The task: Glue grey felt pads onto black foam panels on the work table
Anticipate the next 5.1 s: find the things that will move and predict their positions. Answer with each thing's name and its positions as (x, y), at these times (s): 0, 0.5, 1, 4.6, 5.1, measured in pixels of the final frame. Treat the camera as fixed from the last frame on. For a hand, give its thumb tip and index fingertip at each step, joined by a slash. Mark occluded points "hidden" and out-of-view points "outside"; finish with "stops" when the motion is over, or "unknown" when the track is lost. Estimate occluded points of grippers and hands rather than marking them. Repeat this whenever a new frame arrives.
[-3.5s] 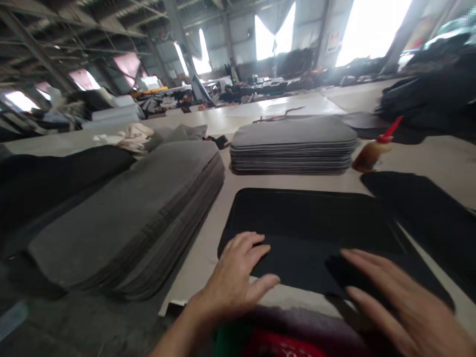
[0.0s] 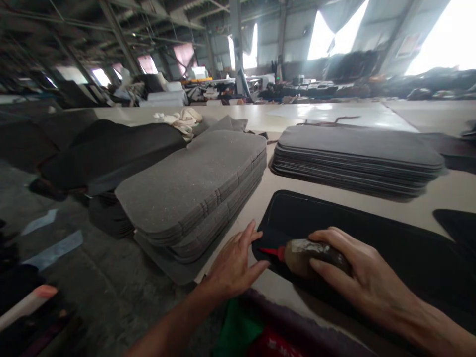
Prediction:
glue bottle with red nozzle: (311, 258) (304, 250) (301, 249) outside outside
right hand: (315, 256)/(309, 249) (308, 242)/(305, 240) (308, 238)/(303, 237) outside unknown

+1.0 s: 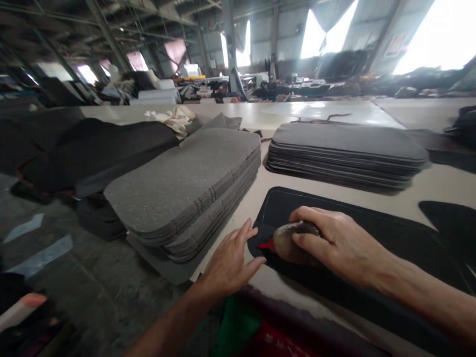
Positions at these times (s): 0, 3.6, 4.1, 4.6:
glue bottle with red nozzle: (295, 243) outside outside hidden
right hand: (303, 232)/(297, 232) outside unknown

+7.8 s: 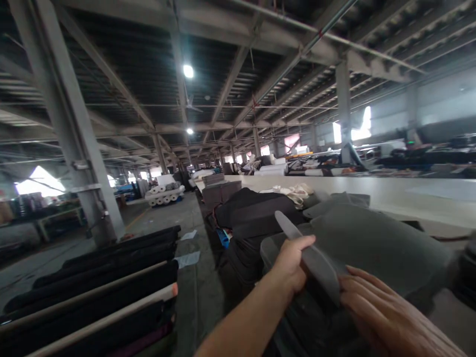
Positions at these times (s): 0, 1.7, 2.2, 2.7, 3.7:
left hand: (316, 234)/(312, 239) outside outside outside/(447, 351) outside

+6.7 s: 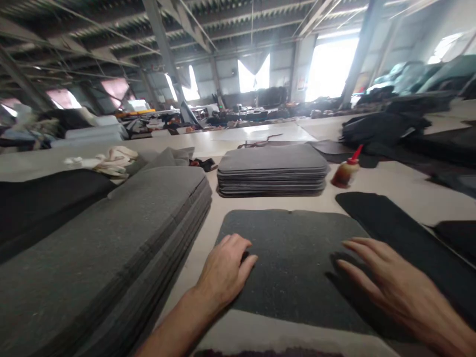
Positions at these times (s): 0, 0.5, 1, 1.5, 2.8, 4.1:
left hand: (252, 256)/(251, 249) (263, 259)/(256, 232) (280, 235)/(286, 235) (291, 233)/(293, 218) (313, 258)/(316, 243) (282, 224)/(266, 206)
right hand: (342, 268)/(340, 249) (320, 273)/(330, 242) (309, 234)/(303, 224) (295, 233)/(291, 217) (289, 210)/(290, 214) (312, 225)/(322, 208)

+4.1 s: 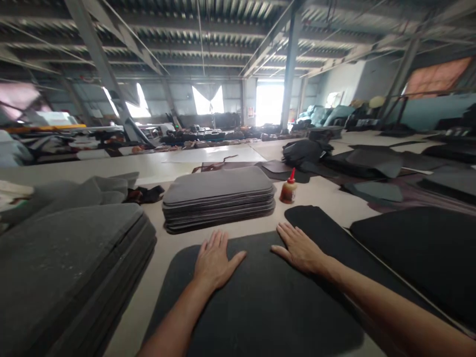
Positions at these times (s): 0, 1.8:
grey felt pad: (257, 297) (219, 100)
left hand: (242, 254)/(226, 236) (119, 120)/(123, 124)
right hand: (270, 248)/(277, 227) (288, 114)/(283, 119)

